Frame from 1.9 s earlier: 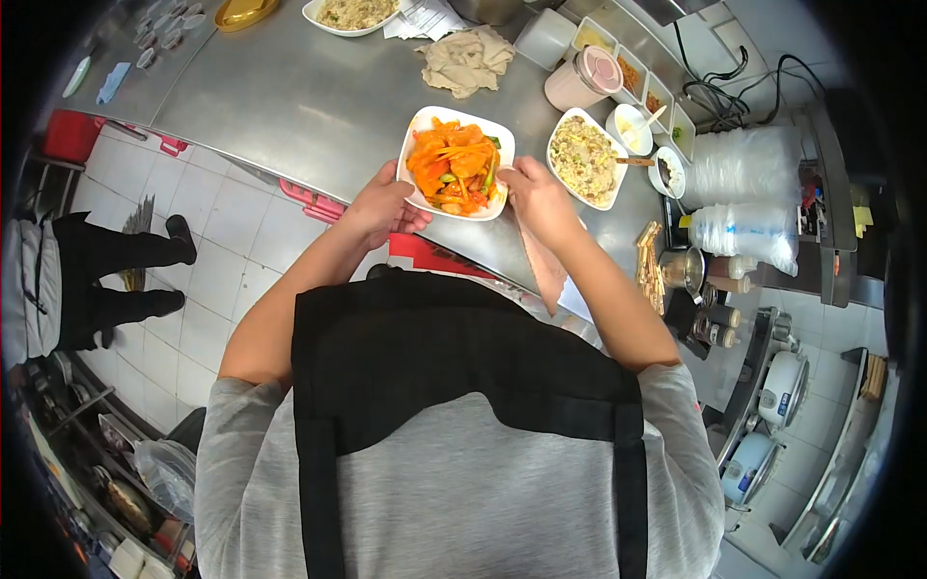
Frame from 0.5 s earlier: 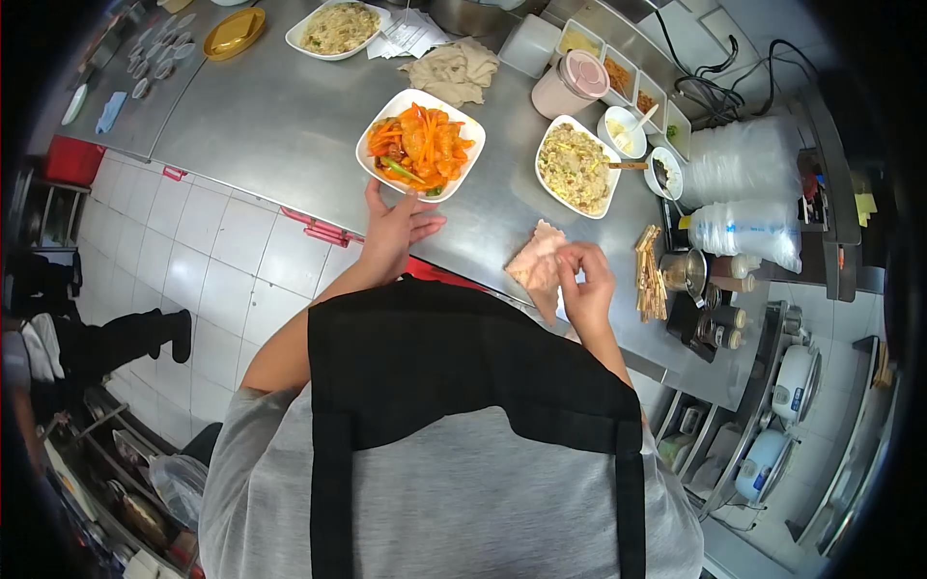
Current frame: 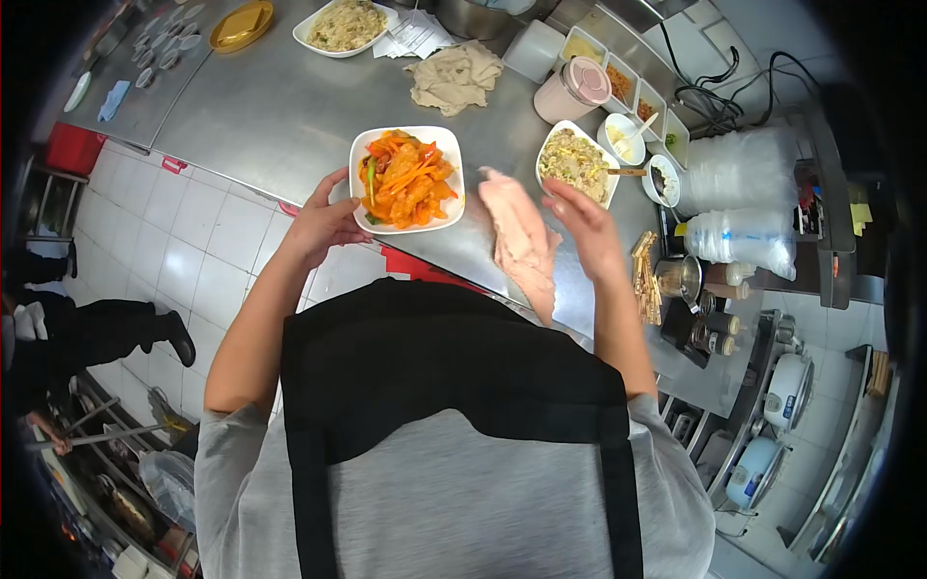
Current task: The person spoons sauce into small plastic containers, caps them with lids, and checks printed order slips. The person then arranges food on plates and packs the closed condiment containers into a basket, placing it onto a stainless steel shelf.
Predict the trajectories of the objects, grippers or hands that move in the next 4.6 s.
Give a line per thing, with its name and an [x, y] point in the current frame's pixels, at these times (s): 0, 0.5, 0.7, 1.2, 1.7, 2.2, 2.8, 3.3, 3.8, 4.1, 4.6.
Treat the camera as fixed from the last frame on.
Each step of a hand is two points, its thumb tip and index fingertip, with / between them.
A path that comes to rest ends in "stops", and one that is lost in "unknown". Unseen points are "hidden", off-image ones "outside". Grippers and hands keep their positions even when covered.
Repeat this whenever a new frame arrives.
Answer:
white bowl of orange stir-fry: [407, 179] [406, 182] [406, 183] [405, 182] [405, 182] [405, 182] [411, 183] [413, 178] [422, 175] [548, 120] [600, 69]
pink cloth: [521, 239] [536, 229] [509, 217] [480, 202] [479, 197] [481, 204] [490, 214] [494, 221] [514, 232] stops
left hand: [357, 201]/[353, 174] [357, 205]/[356, 174] [357, 206]/[356, 176] [357, 206]/[355, 176] [359, 206]/[355, 175] [358, 205]/[357, 175] [361, 201]/[359, 175] [360, 211]/[355, 193] [377, 208]/[379, 173] [499, 131]/[500, 106] [564, 69]/[561, 62]
right hand: [555, 206]/[551, 194] [590, 231]/[594, 224] [503, 180]/[513, 170] [468, 179]/[459, 165] [470, 176]/[463, 160] [474, 182]/[462, 170] [470, 229]/[457, 221] [495, 243]/[499, 228] [650, 107]/[648, 106] [631, 88]/[629, 90] [628, 98]/[627, 98]

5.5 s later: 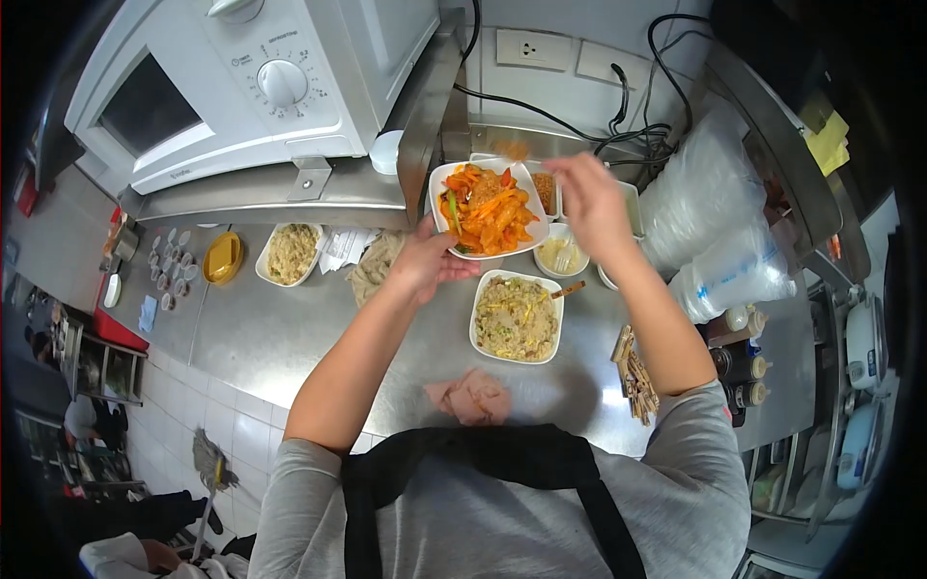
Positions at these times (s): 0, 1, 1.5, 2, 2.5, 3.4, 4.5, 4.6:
white bowl of orange stir-fry: [488, 208] [347, 409] [326, 416] [320, 418] [321, 416] [334, 413] [791, 496] [799, 462]
pink cloth: [469, 397] [460, 378] [400, 356] [398, 365] [415, 373] [437, 381] stops
white bowl of fried rice with a wooden clip: [516, 317] [516, 317] [516, 317] [516, 317] [516, 317] [518, 317] [741, 514] [754, 501]
left hand: [455, 235]/[455, 220] [315, 419]/[320, 390] [308, 402]/[326, 376] [306, 401]/[326, 374] [306, 401]/[323, 373] [310, 432]/[313, 411] [748, 477]/[750, 462] [760, 451]/[758, 436]
right hand: [565, 184]/[551, 167] [469, 365]/[474, 358] [343, 341]/[338, 335] [355, 365]/[337, 368] [391, 365]/[383, 359] [538, 345]/[538, 336] [729, 536]/[733, 530] [742, 525]/[745, 520]

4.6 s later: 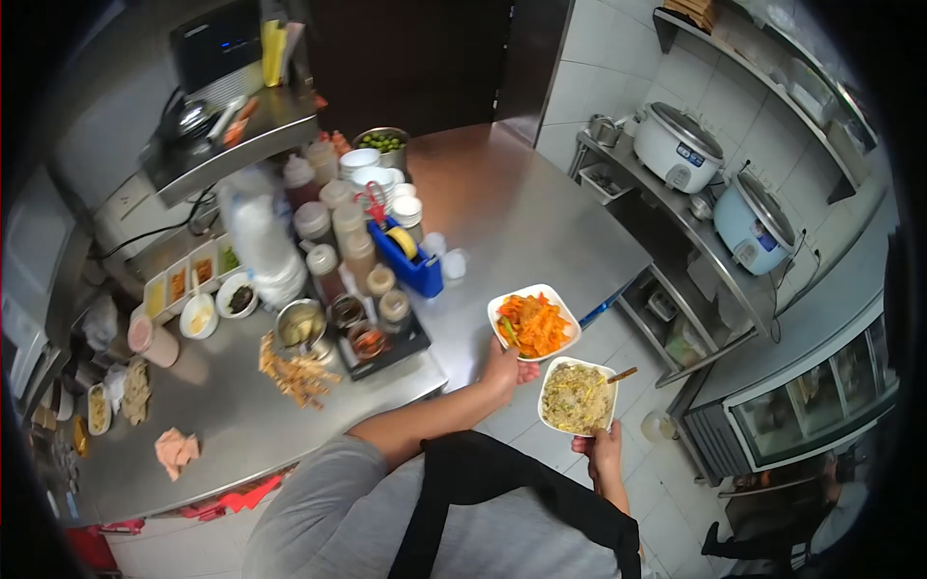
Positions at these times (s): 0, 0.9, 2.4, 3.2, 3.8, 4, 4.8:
white bowl of orange stir-fry: [533, 323] [458, 166] hidden [430, 170] stops
white bowl of fried rice with a wooden clip: [578, 397] [518, 173] [486, 158] stops
printed order slip: hidden hidden hidden outside [226, 414] [220, 416] [168, 389]
left hand: [514, 346]/[507, 333] [469, 185]/[450, 196] outside [190, 567]/[191, 565] [197, 444]/[192, 432] [212, 438]/[207, 424] [188, 442]/[170, 419]
right hand: [595, 428]/[600, 418] [532, 186]/[532, 183] [170, 119]/[179, 111] outside [238, 421]/[229, 407] [236, 421]/[226, 406] [191, 391]/[169, 385]

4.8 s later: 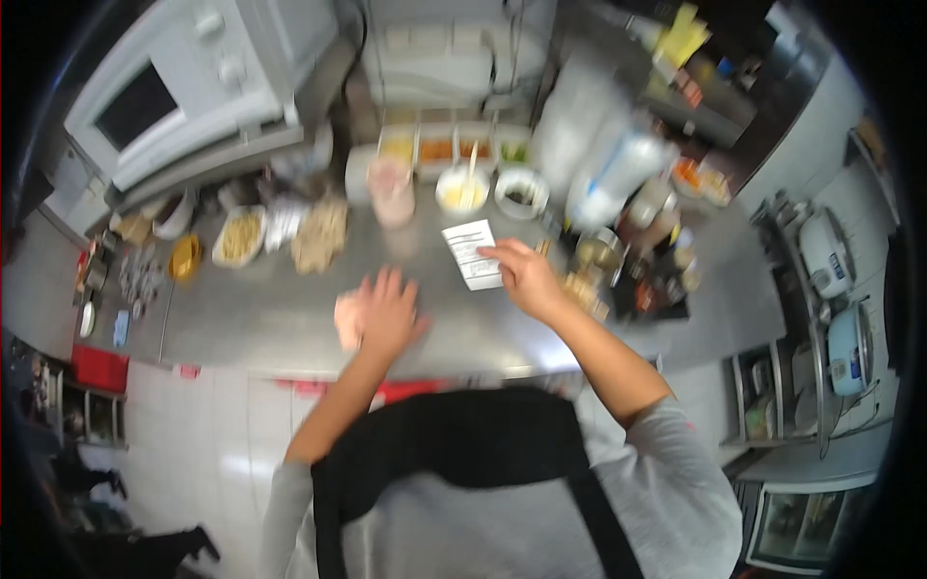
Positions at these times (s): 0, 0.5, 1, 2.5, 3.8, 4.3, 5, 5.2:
small plastic sauce cup: hidden hidden hidden [137, 273] [144, 270] [150, 280] stops
left hand: [423, 318]/[413, 284] [341, 403]/[322, 389] [296, 429]/[277, 422] [146, 311]/[142, 297] [132, 296]/[134, 295] [143, 280]/[143, 273] [154, 280]/[155, 268] [140, 273]/[136, 260]

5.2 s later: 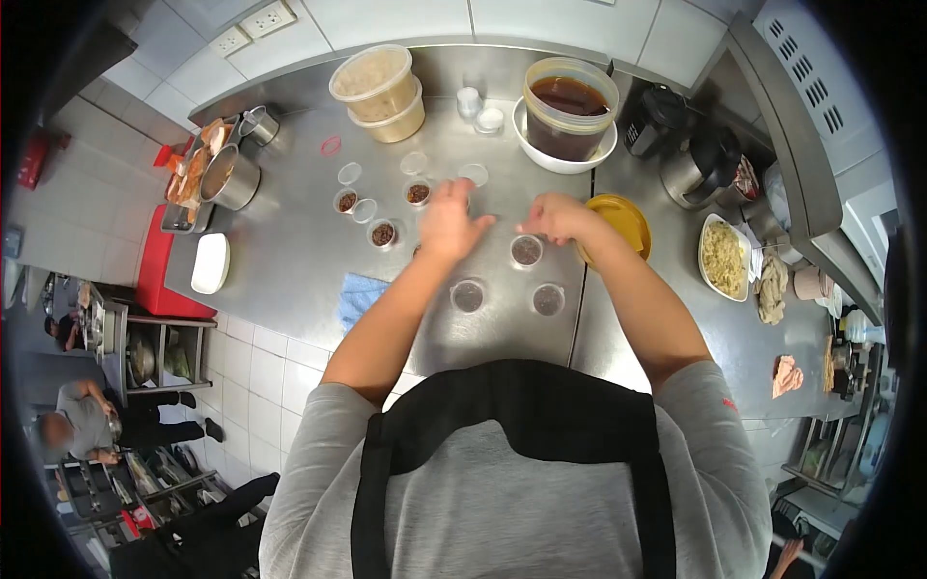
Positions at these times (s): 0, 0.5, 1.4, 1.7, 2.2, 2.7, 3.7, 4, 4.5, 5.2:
small plastic sauce cup: [468, 206] [496, 210] [503, 212] [500, 212] stops
small clear plastic lid: [472, 175] [504, 197] [502, 209] stops
small clear plastic lid: [431, 220] [431, 220] [431, 220] [431, 220] [424, 248] [431, 250] stops
small clear plastic lid: [365, 210] [365, 210] [365, 210] [365, 210] [365, 210] [365, 210] [374, 242] [378, 242] [381, 244] [389, 234]
small clear plastic lid: [349, 174] [349, 174] [349, 174] [349, 174] [349, 174] [349, 174] [349, 174] [349, 174] [349, 174] [346, 199]
left hand: [490, 226]/[471, 192] [500, 228]/[487, 198] [495, 205]/[485, 189] [433, 274]/[399, 241] [430, 263]/[412, 246] [424, 251]/[414, 244] [368, 244]/[362, 242] [368, 246]/[360, 237] [372, 250]/[362, 242] [355, 209]/[335, 200]
right hand: [521, 227]/[538, 225] [507, 194]/[507, 194] [507, 209]/[506, 195] [445, 195]/[449, 191] [431, 248]/[425, 241] [435, 254]/[432, 238] [379, 256]/[378, 228] [374, 243]/[375, 231] [377, 245]/[387, 239] [347, 196]/[343, 192]

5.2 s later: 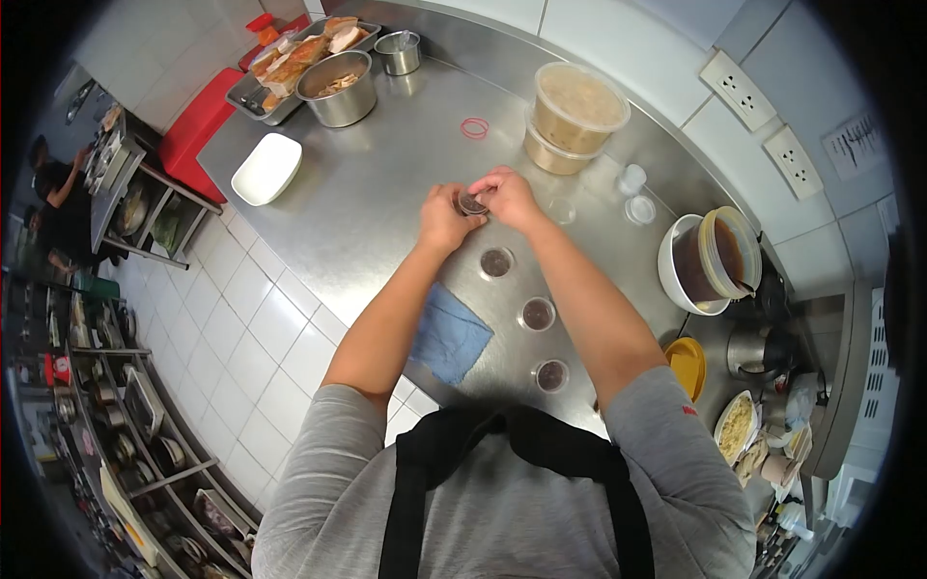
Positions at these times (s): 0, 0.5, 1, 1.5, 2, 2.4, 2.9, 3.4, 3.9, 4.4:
small plastic sauce cup: [614, 310] [614, 310] [614, 310] [614, 310] [614, 310] [614, 310] [584, 305] [555, 322] [629, 358] [634, 361]
small plastic sauce cup: [537, 314] [537, 314] [537, 314] [537, 314] [537, 314] [537, 314] [537, 314] [545, 330] [618, 359] [623, 354]
small plastic sauce cup: [495, 262] [495, 262] [495, 262] [495, 262] [495, 262] [495, 262] [495, 262] [506, 269] [555, 354] [559, 377]
small plastic sauce cup: [471, 204] [476, 207] [477, 204] [477, 204] [477, 204] [477, 204] [481, 208] [515, 267] [567, 361] [570, 387]
small plastic sauce cup: hidden hidden [551, 245] [550, 243] [553, 245] [554, 236] [480, 194] [513, 259] [565, 349] [566, 375]
small clear plastic lid: [615, 308] [615, 308] [615, 308] [615, 308] [615, 308] [615, 308] [583, 303] [555, 320] [629, 354] [634, 357]
small clear plastic lid: [562, 211] [566, 212] [571, 212] [559, 241] [560, 244] [562, 236] [487, 194] [521, 262] [575, 361] [577, 390]
left hand: [483, 221]/[464, 196] [473, 203]/[469, 195] [554, 269]/[543, 233] [551, 258]/[544, 236] [550, 243]/[548, 236] [561, 237]/[564, 214] [491, 211]/[503, 189] [523, 285]/[535, 262] [564, 390]/[593, 365] [567, 412]/[593, 391]
right hand: [478, 198]/[475, 192] [479, 204]/[483, 195] [581, 187]/[582, 200] [567, 243]/[568, 238] [565, 249]/[569, 230] [587, 246]/[593, 220] [582, 327]/[589, 294] [548, 343]/[562, 322] [613, 379]/[639, 366] [619, 379]/[647, 366]

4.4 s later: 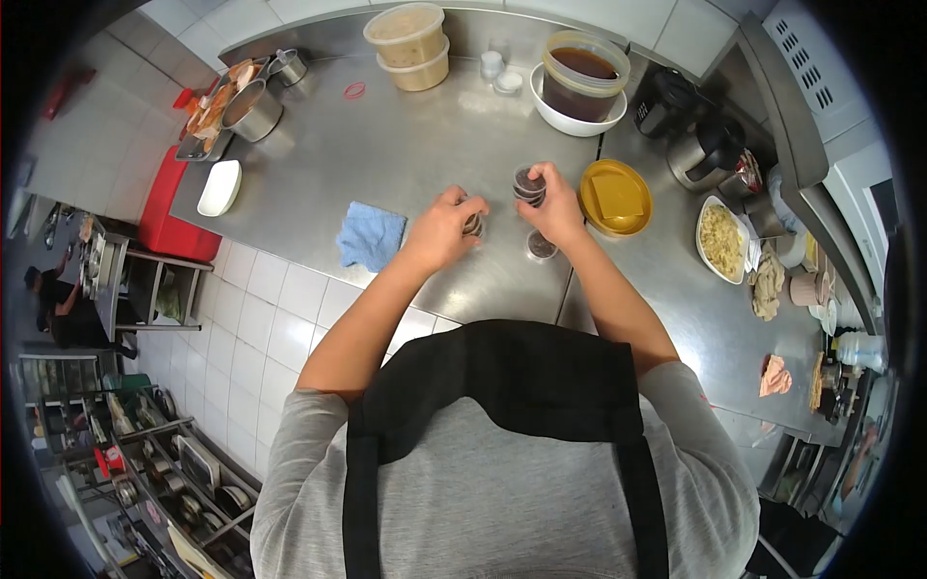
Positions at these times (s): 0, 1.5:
small plastic sauce cup: [472, 232] [582, 332]
small plastic sauce cup: [542, 245] [643, 458]
small plastic sauce cup: [529, 194] [641, 447]
small plastic sauce cup: [530, 182] [653, 451]
small plastic sauce cup: [529, 188] [651, 456]
small plastic sauce cup: [472, 227] [587, 328]
small plastic sauce cup: [472, 223] [602, 337]
small plastic sauce cup: [471, 219] [609, 339]
small clear plastic lid: [530, 179] [668, 470]
small clear plastic lid: [471, 217] [609, 338]
left hand: [475, 244]/[484, 211] [601, 371]/[621, 345]
right hand: [520, 201]/[537, 176] [636, 470]/[668, 475]

